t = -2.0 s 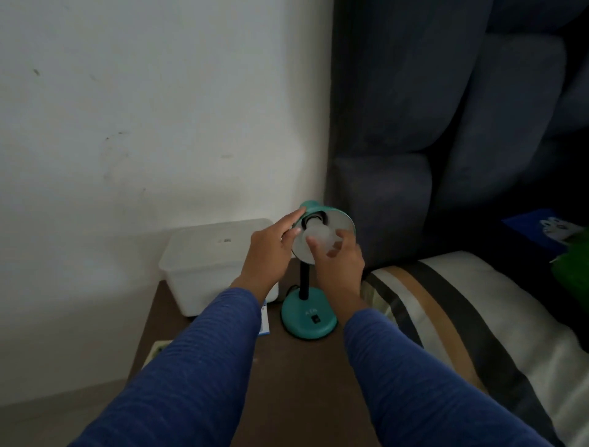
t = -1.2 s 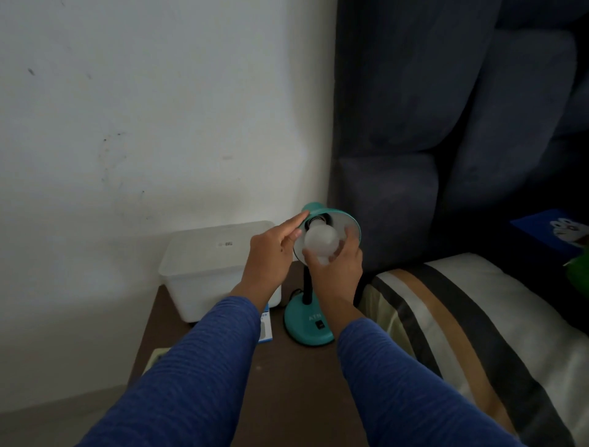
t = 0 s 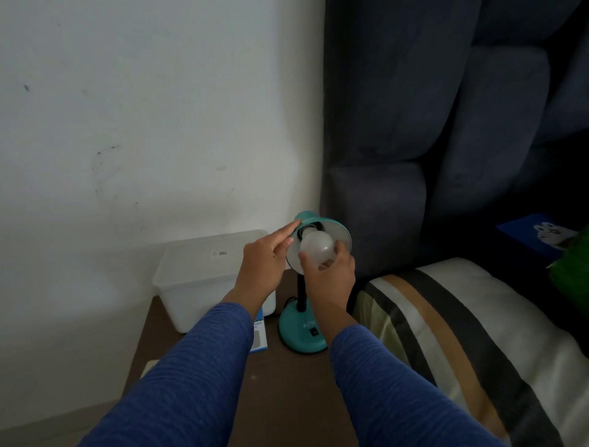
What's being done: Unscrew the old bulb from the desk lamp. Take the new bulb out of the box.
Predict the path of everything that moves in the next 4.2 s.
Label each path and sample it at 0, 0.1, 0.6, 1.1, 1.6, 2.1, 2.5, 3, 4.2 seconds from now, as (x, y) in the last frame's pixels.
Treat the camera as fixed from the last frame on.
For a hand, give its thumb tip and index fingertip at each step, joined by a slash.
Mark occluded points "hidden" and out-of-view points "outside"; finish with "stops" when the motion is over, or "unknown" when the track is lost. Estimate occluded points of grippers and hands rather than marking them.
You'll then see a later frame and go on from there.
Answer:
white light bulb: (317, 243) (315, 246) (316, 244) (315, 246) (315, 246) (315, 247) (315, 246) (320, 248) (290, 348)
left hand: (290, 235)/(297, 213) (290, 234)/(296, 214) (290, 235)/(296, 214) (290, 235)/(296, 212) (289, 235)/(296, 213) (291, 234)/(297, 214) (289, 233)/(295, 213) (291, 233)/(298, 214) (246, 327)/(241, 308)
right hand: (300, 251)/(333, 238) (302, 257)/(330, 235) (301, 251)/(335, 233) (303, 253)/(332, 229) (302, 249)/(333, 229) (301, 250)/(332, 224) (306, 257)/(328, 230) (305, 251)/(330, 230) (291, 357)/(289, 335)

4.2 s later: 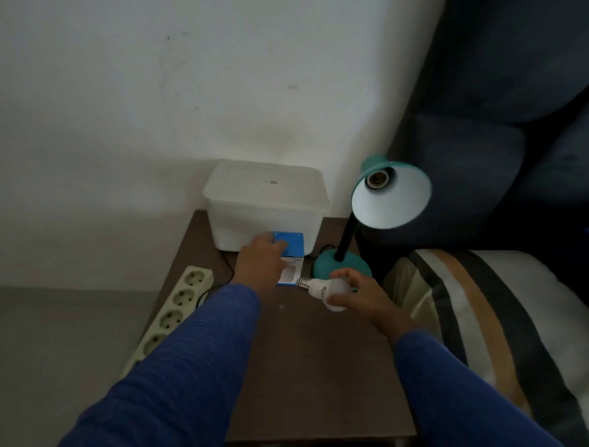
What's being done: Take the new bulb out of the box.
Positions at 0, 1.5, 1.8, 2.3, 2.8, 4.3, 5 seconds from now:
white light bulb: (329, 291) (311, 296) stops
left hand: (287, 260)/(284, 241) (280, 250)/(273, 231) (283, 252)/(273, 223) (284, 252)/(285, 203) (284, 252)/(286, 202) (279, 252)/(283, 223) (279, 256)/(281, 248)
right hand: (328, 300)/(329, 279) (299, 261)/(306, 237) (304, 251)/(305, 235) (290, 245)/(297, 230) (279, 247)/(294, 232) (323, 231)/(331, 233) (323, 232)/(324, 229)

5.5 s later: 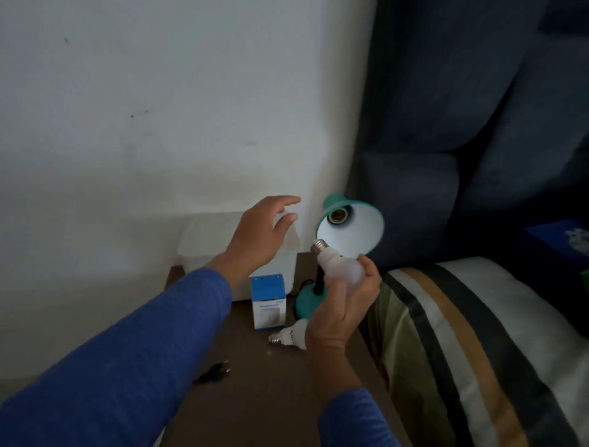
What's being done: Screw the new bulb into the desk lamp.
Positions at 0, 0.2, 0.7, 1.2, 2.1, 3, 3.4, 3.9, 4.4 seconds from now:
white light bulb: (340, 265) (354, 252) (346, 231) stops
left hand: (293, 212)/(299, 196) (331, 210)/(346, 181) (328, 210)/(351, 192) stops
right hand: (332, 271)/(359, 251) (338, 253)/(376, 237) (330, 227)/(365, 218) (331, 231)/(361, 216) (338, 224)/(360, 231) (341, 218)/(346, 239) (335, 221)/(359, 239) (347, 222)/(350, 242) (331, 226)/(358, 237)

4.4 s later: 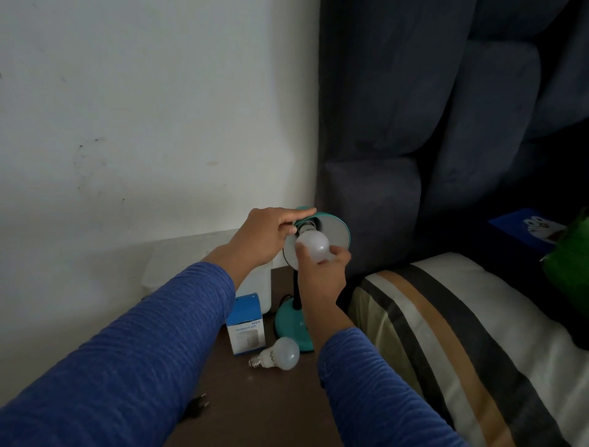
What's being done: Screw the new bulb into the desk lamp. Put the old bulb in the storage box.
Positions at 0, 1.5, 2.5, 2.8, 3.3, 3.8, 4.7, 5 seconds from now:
white storage box lid: (195, 255) (195, 255) (195, 255) (204, 254) (206, 250) (188, 239) (233, 440) outside
left hand: (291, 224)/(311, 205) (268, 254)/(261, 230) (147, 282)/(125, 275) (181, 291)/(143, 263) (183, 285)/(144, 256) (155, 266)/(115, 249) outside outside
right hand: (298, 240)/(327, 248) (312, 272)/(333, 262) (214, 264)/(236, 235) (222, 286)/(248, 245) (222, 270)/(253, 242) (207, 259)/(243, 226) outside/(313, 415) outside/(320, 432)

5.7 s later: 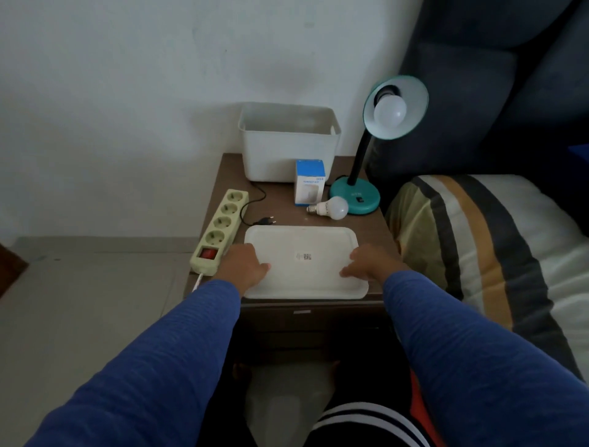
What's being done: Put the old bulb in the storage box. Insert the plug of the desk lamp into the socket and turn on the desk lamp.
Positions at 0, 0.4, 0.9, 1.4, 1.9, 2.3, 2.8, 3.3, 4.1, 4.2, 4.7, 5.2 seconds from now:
white light bulb: (330, 208) (330, 208) (326, 206) (316, 139) (305, 102) (301, 121) (298, 127) stops
white storage box lid: (305, 261) (305, 261) (305, 261) (305, 261) (305, 261) (305, 261) (305, 261) (305, 261) (305, 261) (305, 261) (305, 260) (290, 177)
left hand: (270, 261)/(250, 251) (269, 209)/(252, 205) (258, 185)/(249, 182) (263, 131)/(253, 129) (265, 102)/(261, 101) (268, 117)/(263, 116) (269, 126)/(261, 125) (258, 104)/(254, 105) (282, 206)/(256, 183) (279, 227)/(255, 209) (278, 263)/(252, 239) (262, 194)/(229, 170)
right hand: (337, 270)/(350, 259) (335, 215)/(339, 193) (322, 213)/(330, 192) (308, 143)/(320, 128) (298, 105)/(310, 96) (295, 123)/(305, 112) (291, 136)/(305, 120) (309, 122)/(315, 116) (328, 218)/(345, 201) (330, 241)/(348, 223) (335, 259)/(356, 249) (327, 185)/(346, 168)

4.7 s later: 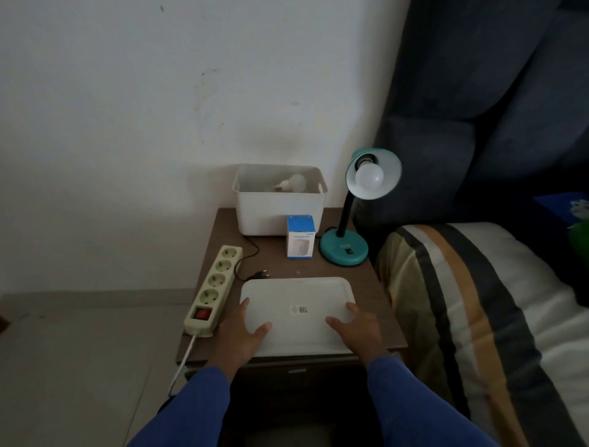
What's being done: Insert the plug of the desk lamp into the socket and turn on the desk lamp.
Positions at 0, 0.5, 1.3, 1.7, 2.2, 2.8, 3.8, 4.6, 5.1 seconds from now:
white storage box lid: (298, 314) (281, 235) (279, 173) (280, 178) stops
black lamp plug: (259, 275) (259, 275) (259, 275) (259, 275) (259, 275) (259, 275) (259, 275) (251, 277) (246, 259)
left hand: (271, 321)/(246, 296) (255, 254)/(224, 231) (257, 178)/(233, 166) (259, 180)/(236, 170) (258, 180)/(237, 170) (257, 181)/(237, 172) (217, 213)/(205, 217) (212, 273)/(209, 273) (209, 270)/(213, 263)
right hand: (328, 314)/(348, 302) (316, 243)/(333, 226) (305, 174)/(319, 170) (307, 179)/(321, 177) (312, 178)/(322, 177) (315, 179)/(320, 177) (302, 204)/(305, 206) (246, 280)/(242, 270) (239, 252)/(239, 231)

